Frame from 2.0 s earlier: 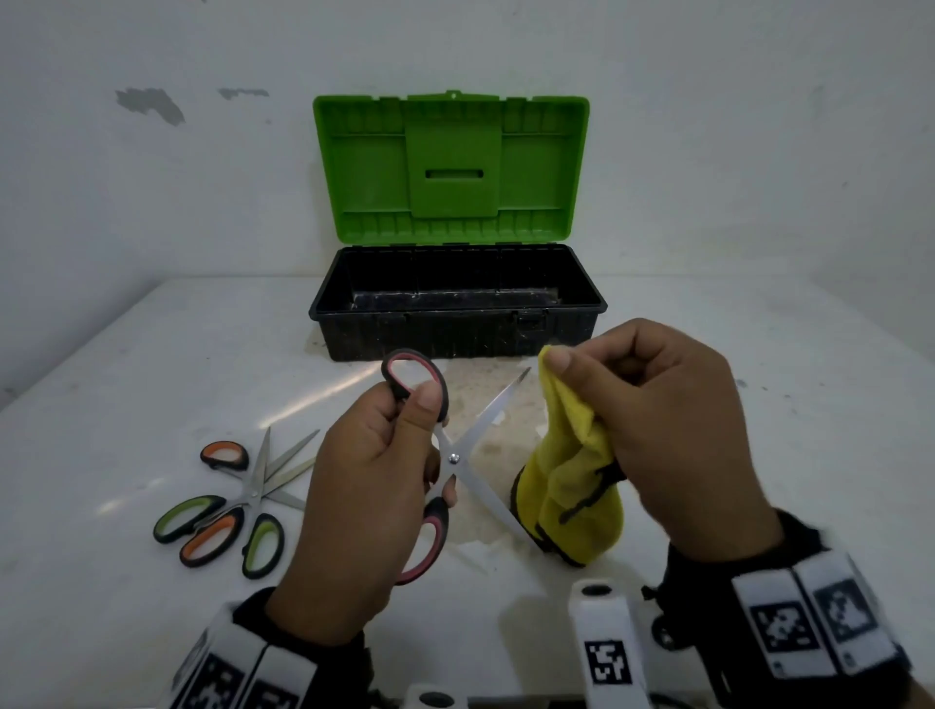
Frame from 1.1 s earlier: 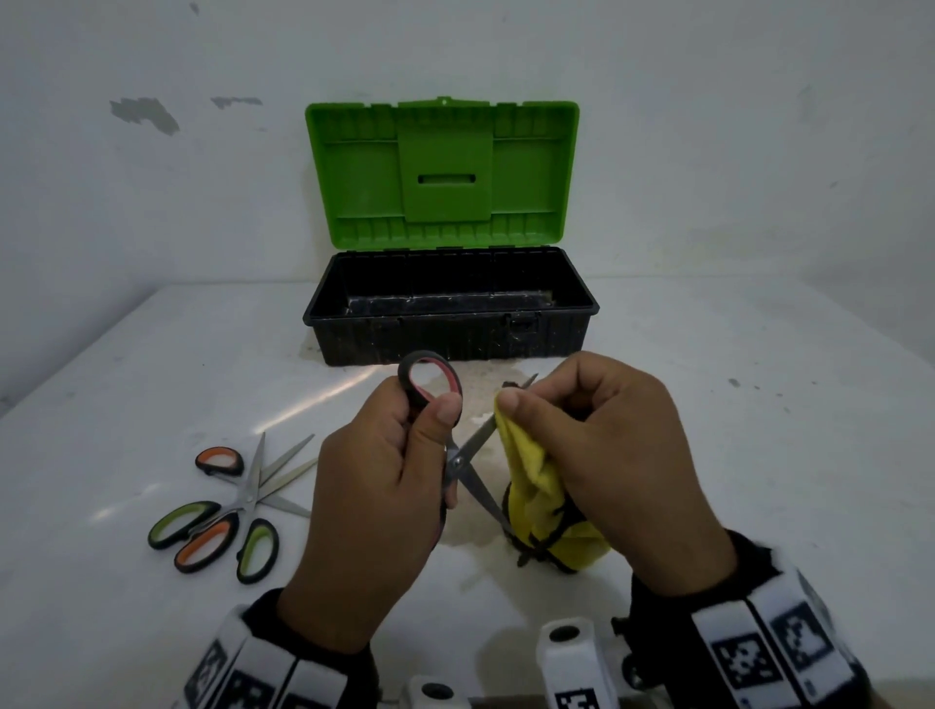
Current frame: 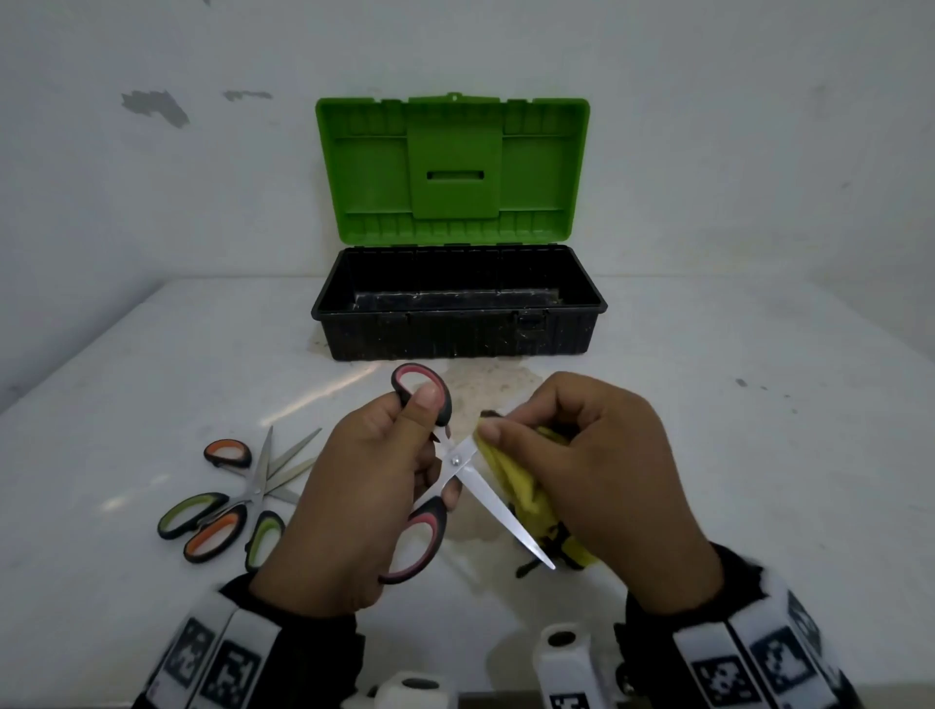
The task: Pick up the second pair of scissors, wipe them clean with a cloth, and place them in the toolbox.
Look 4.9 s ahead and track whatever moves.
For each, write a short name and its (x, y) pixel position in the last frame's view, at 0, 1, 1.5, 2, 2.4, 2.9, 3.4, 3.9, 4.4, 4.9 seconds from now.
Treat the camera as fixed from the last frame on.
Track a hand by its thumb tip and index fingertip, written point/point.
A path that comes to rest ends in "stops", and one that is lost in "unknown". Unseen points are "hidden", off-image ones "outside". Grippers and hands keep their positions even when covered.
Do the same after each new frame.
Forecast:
red and black handled scissors: (454, 462) (449, 461) (457, 461) (453, 456) (457, 460) (467, 451) (489, 432) (467, 415) (469, 426) (474, 445)
yellow cloth with dark trim: (530, 494) (567, 479) (550, 488) (525, 492) (577, 476) (558, 499) (563, 494) (576, 503) (587, 488) (569, 496)
left hand: (433, 381)/(449, 437) (429, 375)/(445, 437) (440, 378)/(449, 430) (438, 374)/(450, 425) (440, 379)/(452, 431) (475, 410)/(481, 435) (427, 400)/(447, 429) (431, 421)/(443, 435) (436, 432)/(442, 431) (451, 460)/(442, 453)
right hand: (484, 422)/(509, 438) (549, 358)/(573, 377) (507, 392)/(538, 408) (471, 414)/(505, 433) (553, 357)/(582, 380) (513, 415)/(508, 394) (521, 400)/(509, 381) (548, 439)/(531, 401) (565, 394)/(570, 393) (512, 420)/(531, 423)

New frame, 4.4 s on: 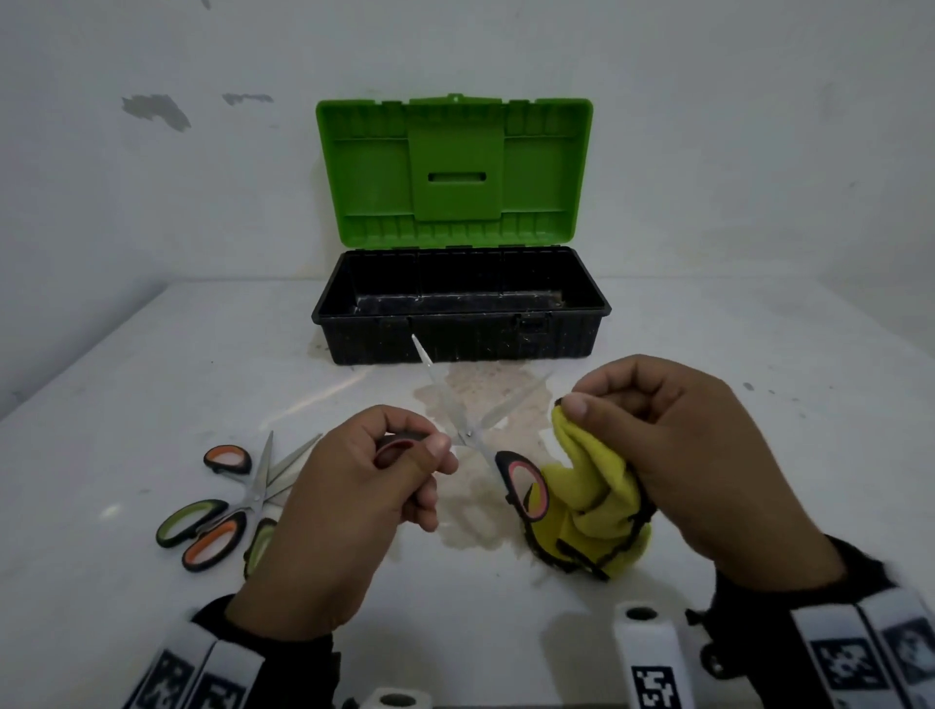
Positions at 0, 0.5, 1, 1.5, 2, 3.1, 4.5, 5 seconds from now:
red and black handled scissors: (470, 434) (476, 454) (469, 449) (471, 447) (469, 448) (471, 446) (452, 452) (457, 448)
yellow cloth with dark trim: (592, 500) (574, 508) (535, 513) (537, 517) (556, 509) (543, 507) (563, 494) (559, 504)
left hand: (438, 440)/(443, 439) (452, 471)/(443, 463) (446, 453)/(449, 459) (447, 452)/(450, 456) (437, 454)/(437, 459) (451, 459)/(440, 458) (425, 474)/(418, 466) (434, 456)/(434, 457)
right hand: (569, 403)/(574, 401) (514, 430)/(534, 432) (486, 432)/(502, 432) (488, 444)/(497, 443) (509, 413)/(522, 425) (507, 407)/(519, 424) (527, 385)/(538, 400) (513, 404)/(537, 417)

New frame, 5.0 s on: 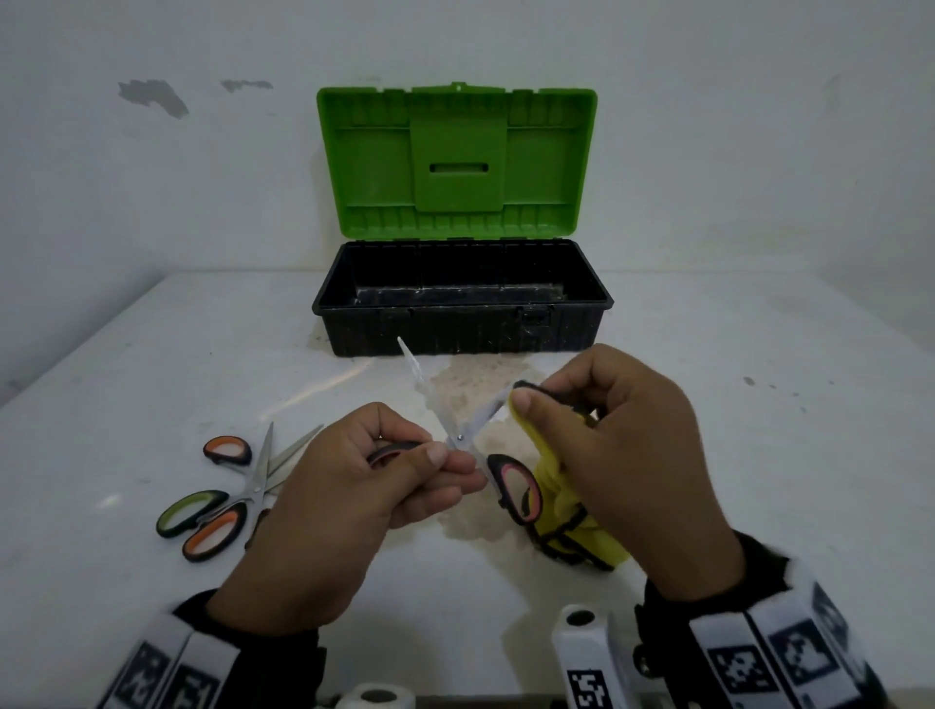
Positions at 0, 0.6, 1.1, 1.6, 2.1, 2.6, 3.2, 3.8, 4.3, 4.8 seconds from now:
yellow cloth with dark trim: (562, 494) (536, 501) (542, 492) (568, 484) (548, 494) (568, 486) (533, 494) (568, 486) (574, 489) (594, 475)
right hand: (517, 394)/(541, 407) (492, 405)/(514, 424) (500, 391)/(519, 412) (541, 358)/(561, 386) (497, 410)/(516, 416) (516, 388)/(535, 404) (485, 417)/(505, 428) (527, 382)/(547, 403) (520, 395)/(545, 410) (569, 359)/(592, 385)

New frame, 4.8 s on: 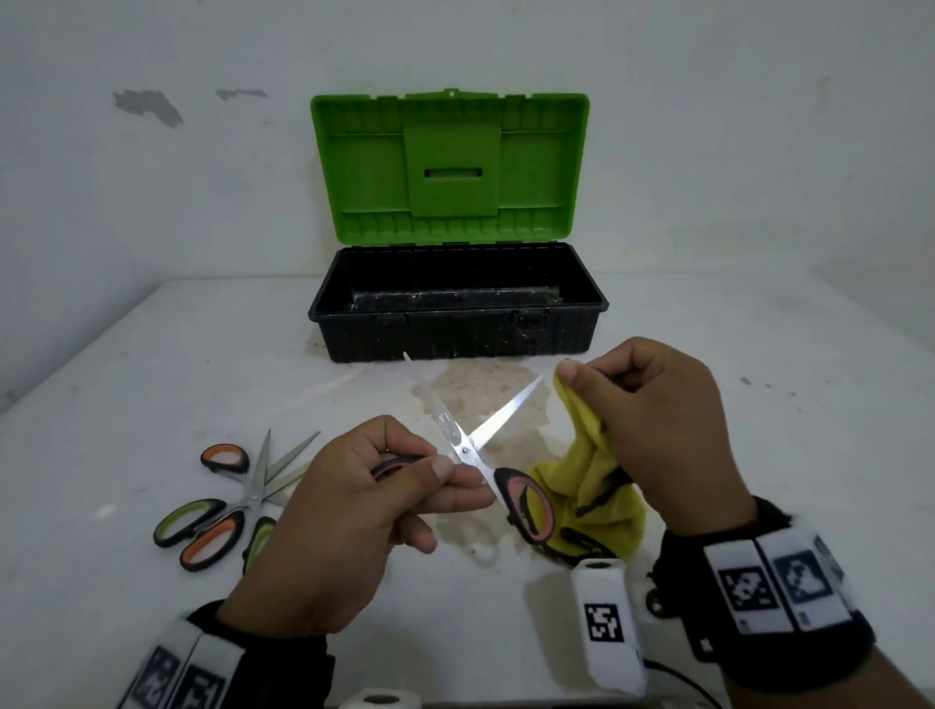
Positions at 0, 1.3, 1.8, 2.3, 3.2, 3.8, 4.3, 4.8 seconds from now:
red and black handled scissors: (466, 449) (450, 383) (429, 405) (464, 434) (457, 438) (458, 444) (451, 443) (445, 445)
yellow cloth with dark trim: (590, 479) (516, 511) (537, 548) (575, 488) (518, 500) (534, 498) (552, 488) (547, 492)
left hand: (437, 463)/(431, 463) (405, 385)/(419, 380) (372, 373)/(407, 388) (427, 384)/(446, 427) (425, 385)/(449, 430) (413, 387)/(438, 438) (408, 389)/(427, 446) (396, 388)/(405, 452)
right hand: (564, 363)/(586, 389) (482, 441)/(488, 453) (492, 489)/(517, 500) (520, 389)/(534, 394) (466, 425)/(480, 429) (477, 415)/(507, 430) (503, 385)/(540, 407) (494, 393)/(530, 414)

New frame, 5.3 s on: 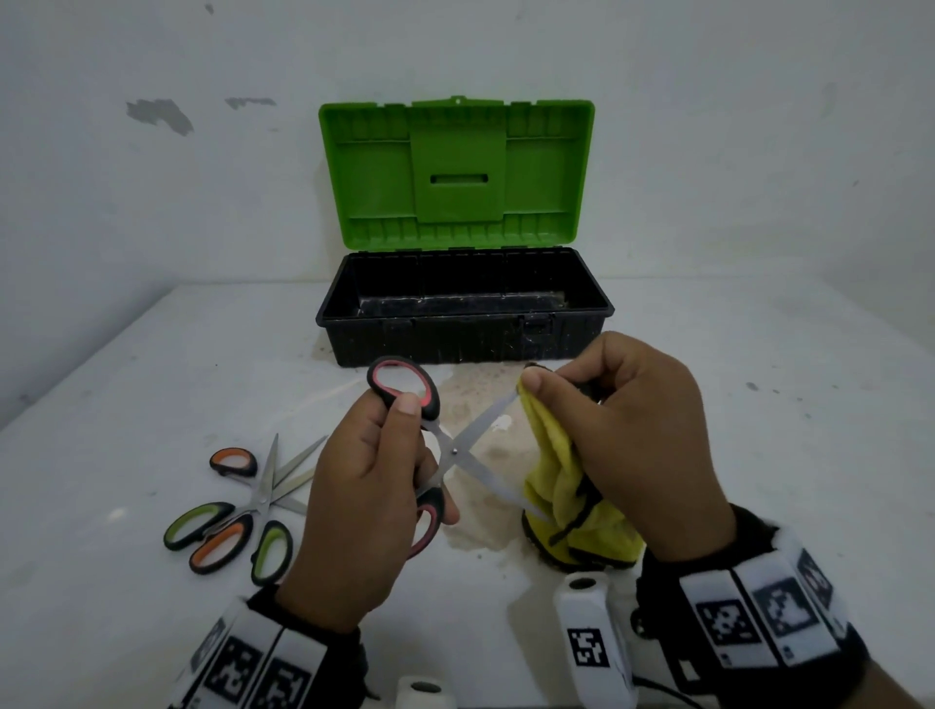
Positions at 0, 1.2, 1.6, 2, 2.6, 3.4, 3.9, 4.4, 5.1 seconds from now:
red and black handled scissors: (454, 452) (458, 446) (464, 451) (464, 459) (449, 447) (434, 454) (439, 461) (457, 463) (449, 456)
yellow cloth with dark trim: (567, 485) (508, 500) (516, 501) (571, 485) (537, 509) (530, 490) (552, 490) (541, 497) (550, 492)
left hand: (406, 394)/(415, 456) (447, 408)/(454, 435) (451, 416)/(451, 444) (441, 413)/(449, 443) (395, 390)/(417, 439) (399, 405)/(406, 453) (402, 403)/(412, 455) (419, 406)/(430, 454) (410, 402)/(424, 452)
right hand: (529, 371)/(561, 395) (462, 422)/(492, 440) (472, 417)/(501, 437) (538, 367)/(566, 392) (475, 437)/(487, 436) (485, 417)/(517, 433) (518, 399)/(547, 425) (498, 415)/(529, 438) (512, 397)/(538, 425)

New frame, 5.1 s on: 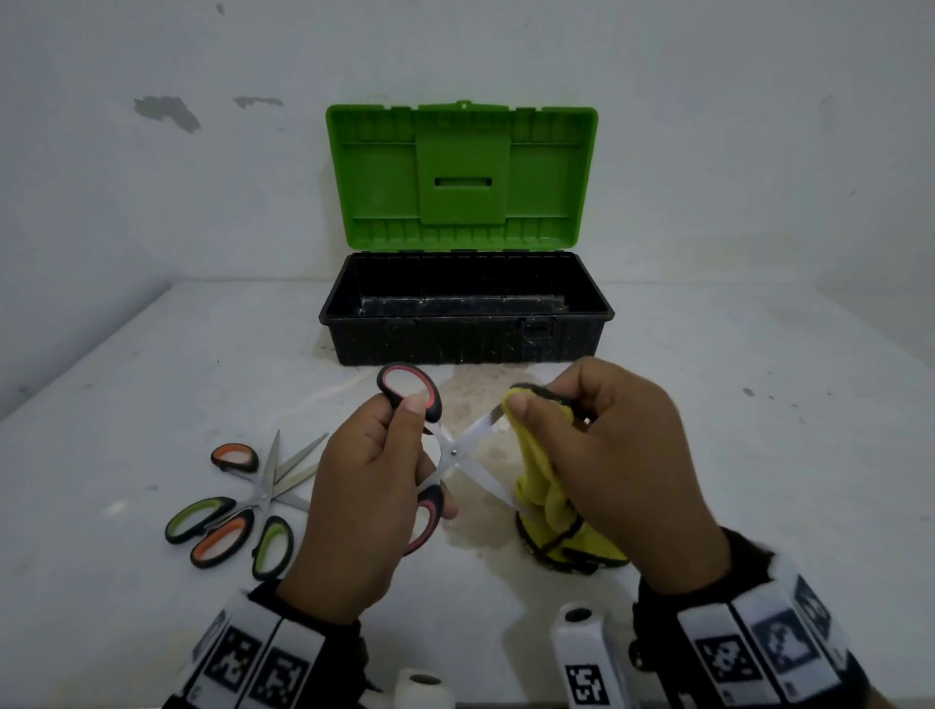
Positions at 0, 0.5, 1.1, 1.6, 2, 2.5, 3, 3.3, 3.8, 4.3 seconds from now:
red and black handled scissors: (453, 453) (459, 463) (458, 462) (461, 462) (456, 458) (452, 462) (458, 493) (489, 503) (474, 494) (477, 505)
yellow cloth with dark trim: (552, 490) (558, 491) (549, 492) (525, 495) (523, 495) (505, 494) (592, 477) (560, 461) (536, 497) (537, 523)
left hand: (415, 399)/(428, 449) (424, 406)/(441, 442) (424, 401)/(439, 455) (425, 400)/(442, 451) (422, 392)/(439, 442) (427, 397)/(440, 449) (442, 424)/(447, 484) (470, 439)/(459, 498) (459, 426)/(474, 479) (458, 436)/(471, 478)
right hand: (516, 396)/(541, 424) (522, 392)/(550, 422) (512, 399)/(543, 427) (480, 425)/(509, 446) (478, 412)/(503, 437) (448, 459)/(470, 459) (616, 357)/(626, 383) (565, 357)/(573, 374) (507, 468)/(503, 436) (494, 491)/(494, 494)

